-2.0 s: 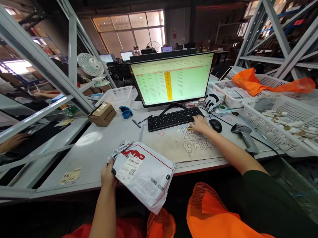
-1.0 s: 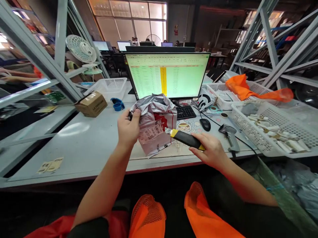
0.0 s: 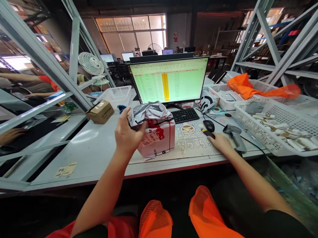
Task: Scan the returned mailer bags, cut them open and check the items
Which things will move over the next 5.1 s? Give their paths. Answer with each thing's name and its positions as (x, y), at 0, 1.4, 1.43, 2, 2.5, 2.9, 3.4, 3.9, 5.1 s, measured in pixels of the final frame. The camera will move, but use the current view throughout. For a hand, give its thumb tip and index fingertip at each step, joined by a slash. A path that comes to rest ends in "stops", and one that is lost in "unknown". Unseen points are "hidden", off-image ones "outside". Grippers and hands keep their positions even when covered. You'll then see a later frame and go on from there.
small white mailer bag with red print: (155, 131) (153, 135) (152, 135) (150, 142) (158, 143) (159, 145) (156, 149) (153, 147) (178, 136)
left hand: (145, 122)/(134, 108) (151, 119)/(142, 124) (151, 120)/(143, 124) (131, 120)/(123, 127) (139, 119)/(139, 119) (167, 132)/(161, 135) (147, 133)/(142, 136) (154, 133)/(143, 135) (161, 151)/(158, 161)
right hand: (209, 135)/(212, 133) (157, 140)/(161, 138) (154, 140)/(159, 139) (165, 144)/(169, 149) (175, 139)/(183, 140) (179, 127)/(184, 131) (164, 132)/(165, 130) (156, 132)/(157, 133) (165, 154)/(173, 159)

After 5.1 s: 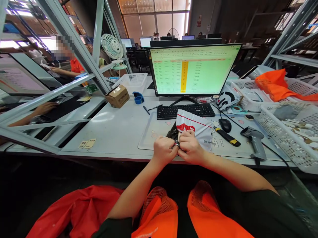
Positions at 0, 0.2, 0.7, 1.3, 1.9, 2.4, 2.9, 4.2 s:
small white mailer bag with red print: (193, 130) (195, 132) (181, 143) (188, 147) (177, 134) (175, 128) (179, 138) (200, 130)
left hand: (173, 143)/(170, 152) (176, 143)/(172, 151) (181, 145)/(179, 149) (187, 174)/(181, 166) (172, 150)/(168, 157) (176, 143)/(169, 151) (173, 150)/(169, 152) (197, 138)/(189, 139)
right hand: (177, 146)/(186, 153) (180, 145)/(188, 153) (187, 144)/(185, 145) (187, 152)/(188, 155) (182, 144)/(175, 142) (179, 136)/(184, 139) (180, 142)/(189, 141) (215, 120)/(222, 129)

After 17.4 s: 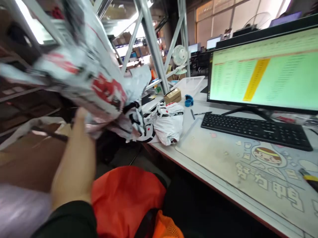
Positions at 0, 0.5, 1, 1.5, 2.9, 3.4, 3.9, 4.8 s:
black and yellow utility knife: (311, 179) (311, 179) (311, 179) (311, 179) (311, 179) (311, 179) (299, 182) (281, 186)
large white mailer bag with red print: hidden (148, 110) (168, 106) (217, 156) (203, 150) (199, 154) (194, 159) (201, 156)

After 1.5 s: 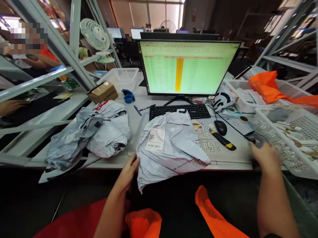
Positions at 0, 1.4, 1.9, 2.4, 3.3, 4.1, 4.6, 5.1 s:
black and yellow utility knife: (223, 139) (223, 139) (223, 139) (216, 143) (206, 148) (215, 131) (220, 139) (220, 139)
grey handheld barcode scanner: (258, 144) (240, 139) (250, 144) stops
large white mailer bag with red print: (169, 147) (157, 148) (154, 154) (151, 161) (156, 156) (156, 162) (161, 167) (168, 157)
left hand: (139, 157)/(142, 154) (121, 145)/(120, 141) unknown
right hand: (245, 142)/(254, 142) (231, 145)/(233, 144) (215, 125)/(215, 123) (191, 117)/(194, 116) (208, 154)/(207, 144) (215, 133)/(217, 128) (165, 160)/(166, 157) (199, 165)/(198, 167)

